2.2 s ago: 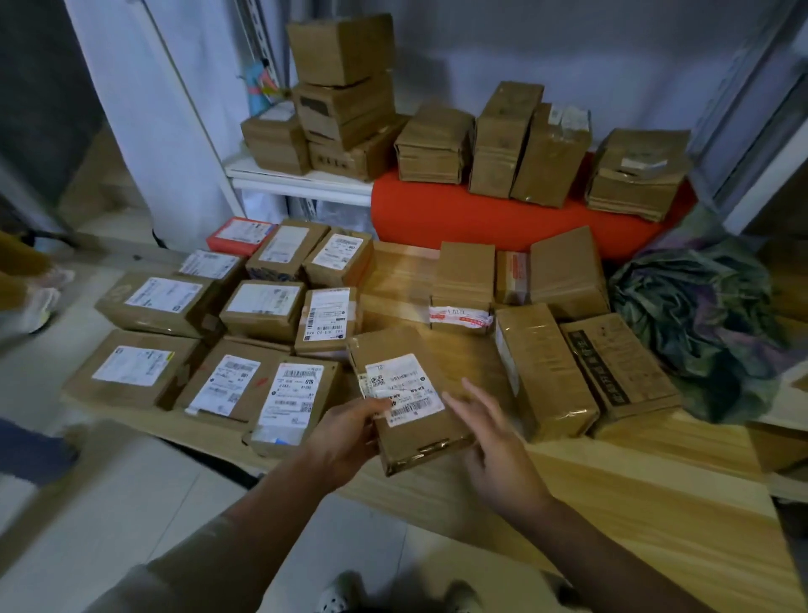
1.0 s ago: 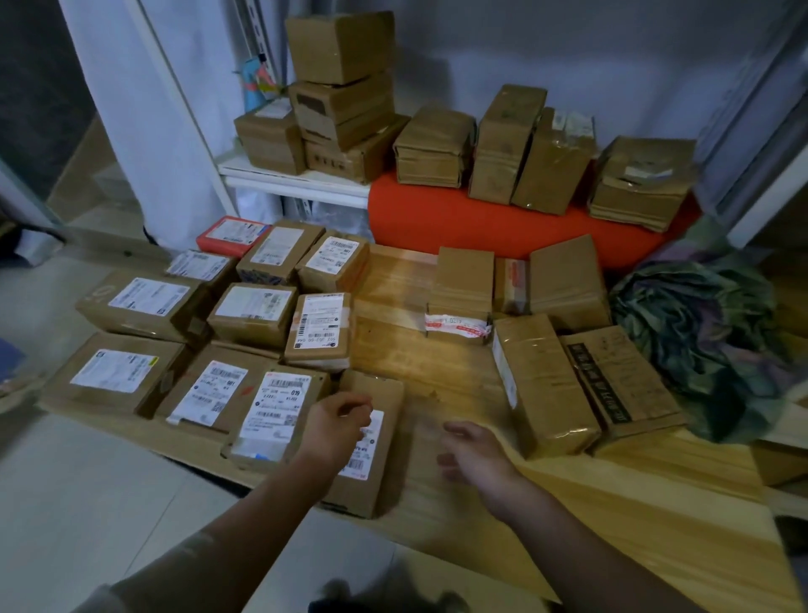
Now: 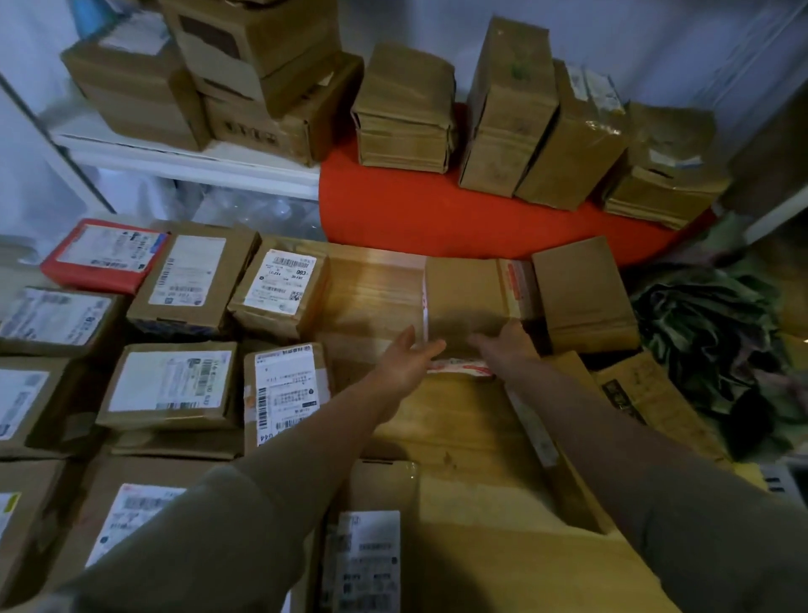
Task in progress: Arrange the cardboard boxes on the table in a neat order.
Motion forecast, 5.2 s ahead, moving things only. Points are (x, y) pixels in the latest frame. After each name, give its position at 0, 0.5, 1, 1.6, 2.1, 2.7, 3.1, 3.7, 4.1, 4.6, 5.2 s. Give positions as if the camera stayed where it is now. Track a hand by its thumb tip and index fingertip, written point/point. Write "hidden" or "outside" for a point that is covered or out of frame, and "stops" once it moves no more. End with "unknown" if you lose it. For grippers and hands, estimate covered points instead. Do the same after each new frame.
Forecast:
brown box with red-and-white tape: (465, 310) (403, 315) (416, 336) (422, 340) (370, 309) (354, 294) stops
long brown box with yellow-marked label: (568, 436) (568, 436) (568, 436) (568, 436) (568, 436) (568, 436) (568, 436) (516, 418) (494, 398) (468, 357) (440, 315)
left hand: (441, 338)/(416, 329) (416, 340)/(376, 347) (386, 349)/(413, 357) (385, 356)/(403, 367) (333, 369)/(322, 348) (333, 387)/(334, 352) (435, 415)/(418, 369) (527, 435)/(451, 403) (503, 424)/(472, 397) (419, 401)/(413, 383) (406, 371)/(403, 312)
right hand: (466, 332)/(501, 326) (448, 347)/(426, 334) (477, 343)/(485, 322) (445, 363)/(449, 356) (392, 317)/(409, 326) (388, 346)/(404, 331) (495, 419)/(532, 348) (545, 426)/(562, 364) (547, 420)/(518, 380) (488, 366)/(487, 364) (463, 353)/(458, 342)

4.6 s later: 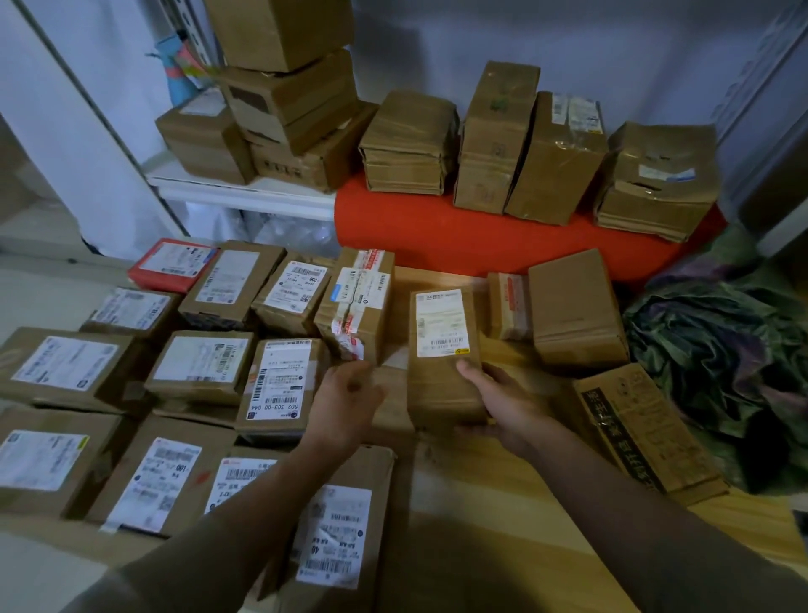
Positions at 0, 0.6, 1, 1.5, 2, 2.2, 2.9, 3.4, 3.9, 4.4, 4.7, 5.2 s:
long brown box with yellow-marked label: (443, 354) (419, 307) stops
wide brown box with large white label: (576, 308) (576, 308) (575, 299) (559, 310) (529, 295) (499, 328) (467, 343) (474, 399) (416, 412) (410, 388) (392, 387) (383, 386)
left hand: (384, 383)/(381, 368) (387, 363)/(389, 312) (404, 366)/(400, 330) (509, 388)/(498, 355) (537, 330)/(485, 320) (532, 313)/(501, 325) (460, 345)/(460, 344) (359, 395)/(342, 383) (318, 386)/(309, 375) (316, 374)/(319, 361) (361, 381)/(359, 362) (439, 380)/(442, 336)
right hand: (455, 360)/(466, 364) (440, 351)/(441, 343) (542, 332)/(605, 309) (559, 309)/(625, 325) (524, 356)/(580, 298) (505, 402)/(535, 321) (547, 374)/(521, 369) (533, 407)/(526, 398) (469, 398)/(456, 405) (451, 378)/(450, 391) (443, 392)/(436, 388) (475, 330)/(522, 307)

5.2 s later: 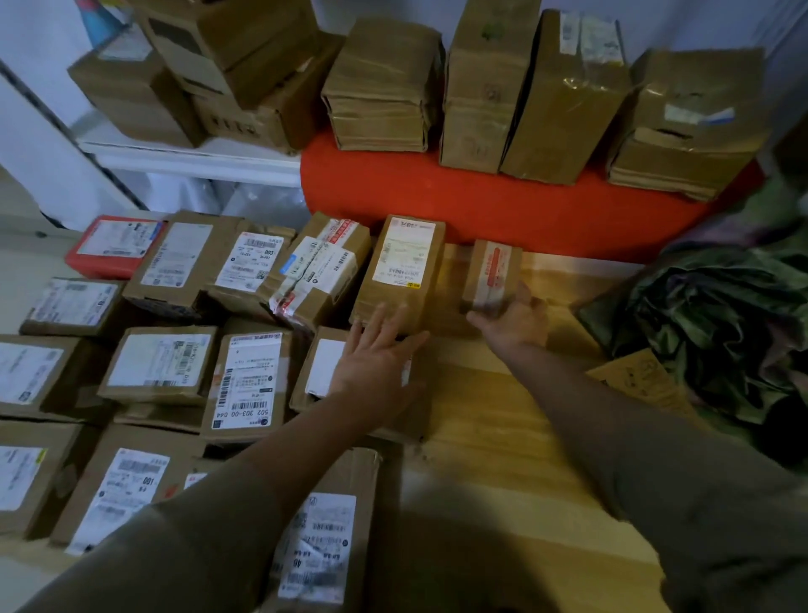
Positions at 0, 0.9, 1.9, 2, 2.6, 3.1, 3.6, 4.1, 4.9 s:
small box with red tape and blue handwriting: (491, 278) (489, 339) (470, 315) (463, 320) stops
brown box with black printed stripe: (641, 386) (641, 386) (641, 386) (641, 386) (622, 420) (552, 424) (537, 409) (526, 470) (433, 517)
left hand: (425, 377)/(428, 325) (460, 334)/(440, 314) (393, 393)/(391, 378) (400, 397)/(400, 382) (601, 466)/(591, 458) (640, 450)/(556, 413) (513, 438)/(547, 437) (402, 506)/(415, 502) outside/(339, 582)
right hand: (466, 312)/(520, 282) (539, 347)/(484, 348) (477, 338)/(473, 351) (473, 356)/(476, 365) (681, 443)/(739, 434) (628, 466)/(618, 444) (605, 457)/(557, 436) (555, 530)/(544, 481) (441, 602)/(460, 582)

